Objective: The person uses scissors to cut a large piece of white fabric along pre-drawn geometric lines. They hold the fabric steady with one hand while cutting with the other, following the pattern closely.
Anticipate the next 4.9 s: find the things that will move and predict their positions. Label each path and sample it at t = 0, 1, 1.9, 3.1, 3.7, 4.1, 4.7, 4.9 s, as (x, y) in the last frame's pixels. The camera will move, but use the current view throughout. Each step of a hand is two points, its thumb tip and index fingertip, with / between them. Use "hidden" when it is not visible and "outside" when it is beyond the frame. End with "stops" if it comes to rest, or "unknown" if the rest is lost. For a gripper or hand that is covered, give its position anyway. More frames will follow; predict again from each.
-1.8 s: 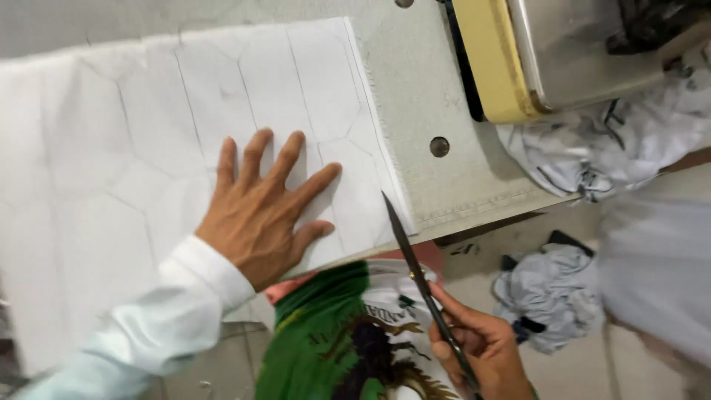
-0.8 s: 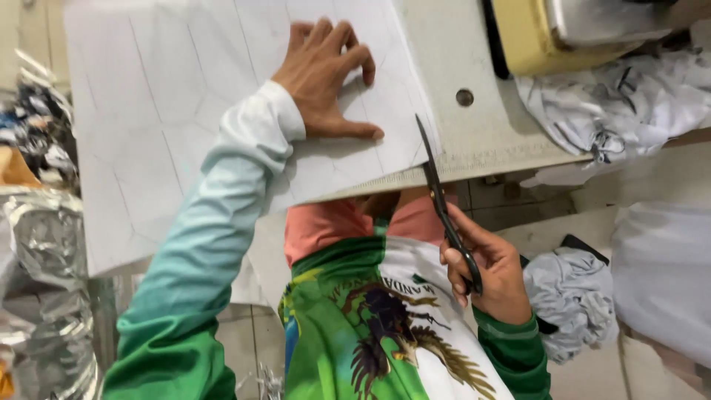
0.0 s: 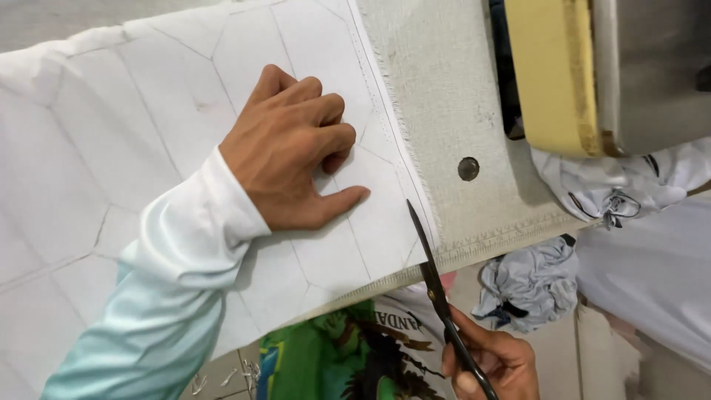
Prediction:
black tailor's scissors: (439, 298) (437, 294) (433, 295) (435, 302) (431, 275) (430, 277) (425, 264) (426, 264)
white fabric with drawn geometric lines: (178, 183) (205, 174) (212, 170) (211, 176) (205, 178) (207, 179) (199, 182) (198, 181)
right hand: (456, 365)/(455, 307) (469, 355)/(456, 309) (454, 361)/(456, 309) (466, 345)/(453, 309) (437, 337)/(447, 278) (431, 338)/(444, 280) (426, 327)/(434, 264) (429, 326)/(436, 267)

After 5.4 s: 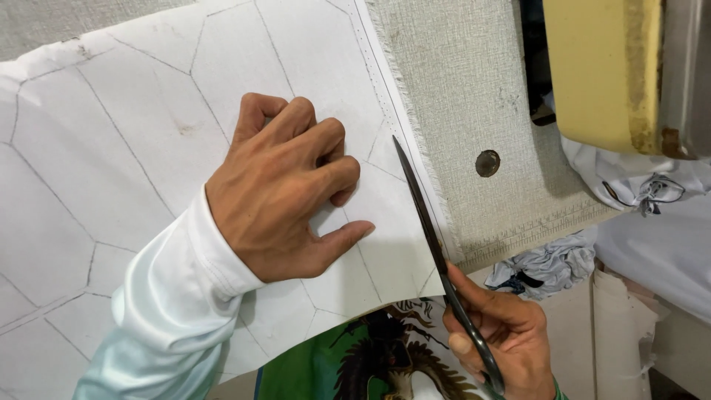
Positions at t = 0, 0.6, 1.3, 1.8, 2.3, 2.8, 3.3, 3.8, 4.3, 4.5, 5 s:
black tailor's scissors: (441, 264) (438, 280) (433, 275) (429, 267) (429, 262) (429, 264) (427, 255) (427, 258) (427, 249) (428, 250) (427, 242)
white fabric with drawn geometric lines: (183, 222) (192, 235) (190, 237) (190, 241) (191, 242) (192, 243) (191, 244) (193, 245) (196, 246) stops
left hand: (371, 230)/(326, 203) (374, 243)/(333, 221) (375, 248)/(332, 228) (376, 252)/(333, 230) (376, 253)/(333, 233) (377, 254)/(335, 231) (379, 267)/(336, 237) (378, 270)/(337, 240) stops
right hand: (450, 340)/(452, 269) (443, 352)/(447, 282) (438, 349)/(443, 278) (437, 341)/(444, 275) (435, 337)/(441, 270) (435, 339)/(444, 273) (434, 331)/(442, 261) (430, 328)/(442, 262) (434, 320)/(439, 254) (434, 324)/(443, 256) (434, 318)/(441, 250)

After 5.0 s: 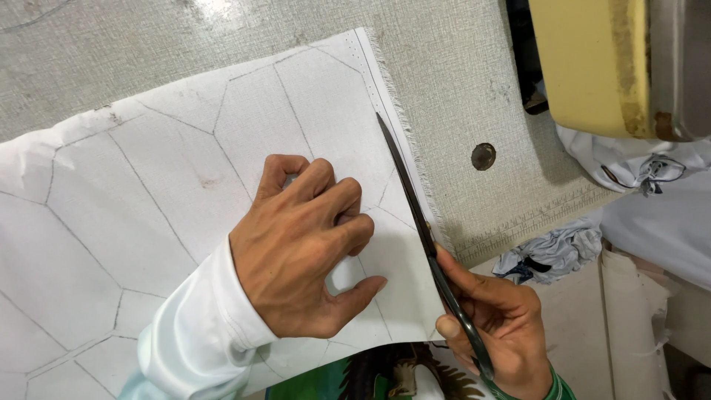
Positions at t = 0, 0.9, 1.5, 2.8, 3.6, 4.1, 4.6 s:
black tailor's scissors: (429, 247) (427, 234) (426, 228) (419, 196) (407, 159) (497, 202) (582, 291)
white fabric with drawn geometric lines: (204, 272) (206, 272) (207, 271) (213, 272) (210, 261) (164, 282) (125, 214)
narrow white fabric strip: hidden hidden hidden hidden hidden (456, 114) (514, 297)
left hand: (381, 283)/(343, 256) (381, 283)/(345, 256) (383, 284)/(346, 253) (387, 279)/(346, 251) (384, 284)/(351, 251) (391, 215)/(368, 137) (341, 238)/(409, 158)
right hand: (440, 322)/(443, 253) (440, 311)/(441, 242) (440, 306)/(441, 236) (436, 277)/(436, 205) (417, 237)/(419, 165) (496, 272)/(512, 199) (582, 359)/(599, 291)

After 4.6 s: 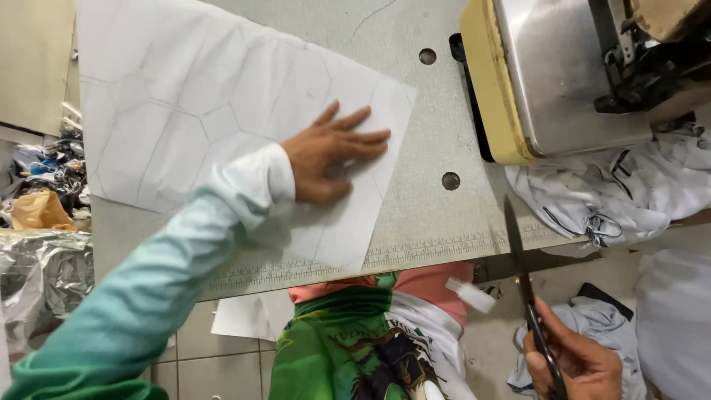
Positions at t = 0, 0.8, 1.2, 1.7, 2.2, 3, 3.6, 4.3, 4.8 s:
black tailor's scissors: (527, 294) (470, 249) (463, 255) (444, 271) (465, 297) (416, 273) (413, 268) (413, 268) (417, 275)
white fabric with drawn geometric lines: (239, 128) (250, 125) (250, 125) (247, 126) (257, 134) (262, 134) (266, 134) stops
left hand: (341, 190)/(392, 148) (319, 117)/(283, 65) (333, 143)/(293, 58) (333, 150)/(320, 76) (336, 154)/(317, 86) (351, 167)/(342, 116) (352, 163)/(341, 116) stops
right hand: (524, 357)/(543, 300) (471, 307)/(485, 253) (463, 314)/(477, 260) (452, 330)/(459, 275) (491, 350)/(476, 303) (426, 325)/(426, 276) (416, 320)/(422, 272) (418, 319)/(421, 273) (425, 329)/(430, 281)

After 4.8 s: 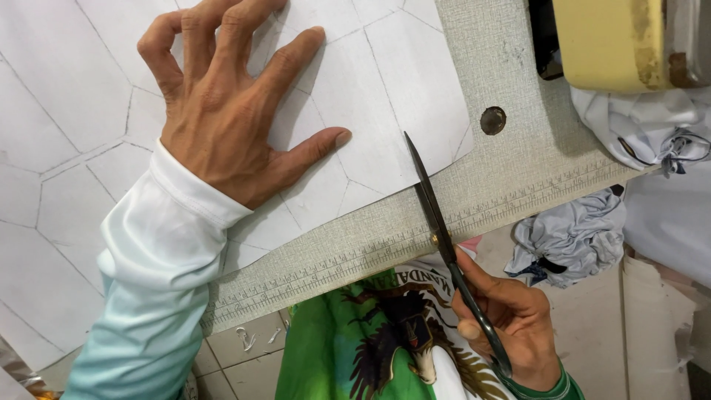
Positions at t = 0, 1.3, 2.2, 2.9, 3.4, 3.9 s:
white fabric with drawn geometric lines: (194, 108) (200, 106) (200, 105) (201, 109) (205, 119) (204, 127)
left hand: (353, 132)/(310, 49) (351, 129)/(311, 48) (354, 131)/(312, 43) (357, 141)/(314, 47) (360, 149)/(320, 60) (361, 159)/(321, 67)
right hand: (468, 319)/(463, 255) (467, 328)/(467, 256) (463, 313)/(465, 248) (451, 312)/(461, 245) stops

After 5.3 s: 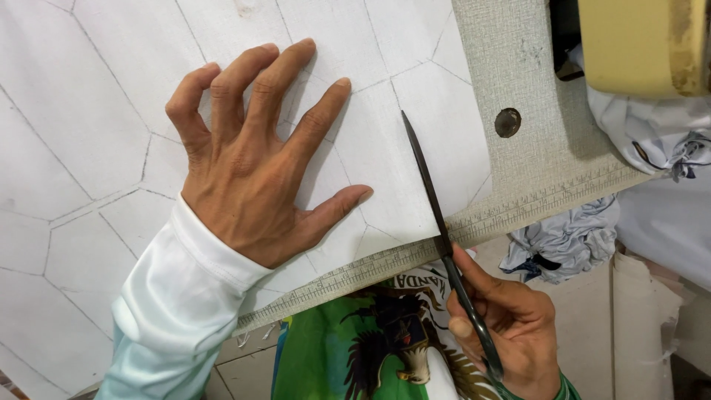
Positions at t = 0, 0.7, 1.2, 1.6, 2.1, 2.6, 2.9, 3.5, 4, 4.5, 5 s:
black tailor's scissors: (444, 244) (443, 244) (444, 239) (444, 239) (441, 233) (442, 236) (440, 232) (439, 230) (437, 224) (434, 214) (435, 213)
white fabric with drawn geometric lines: (211, 156) (212, 163) (213, 167) (213, 169) (214, 171) (215, 175) (216, 179) stops
left hand: (376, 186)/(339, 91) (377, 194)/(341, 99) (376, 200)/(342, 104) (377, 201)/(342, 107) (378, 202)/(341, 108) (378, 205)/(342, 110) (378, 212)/(342, 112) (380, 214)/(344, 113) (378, 217)/(344, 114) (381, 217)/(347, 116) (383, 220)/(347, 119)
right hand: (448, 325)/(464, 251) (450, 323)/(458, 250) (449, 320)/(461, 247) (445, 322)/(460, 249) (448, 311)/(457, 236) (458, 306)/(460, 243) (451, 310)/(458, 235) (460, 309)/(458, 238) (458, 300)/(457, 231) (445, 296)/(450, 219) (449, 293)/(452, 219)

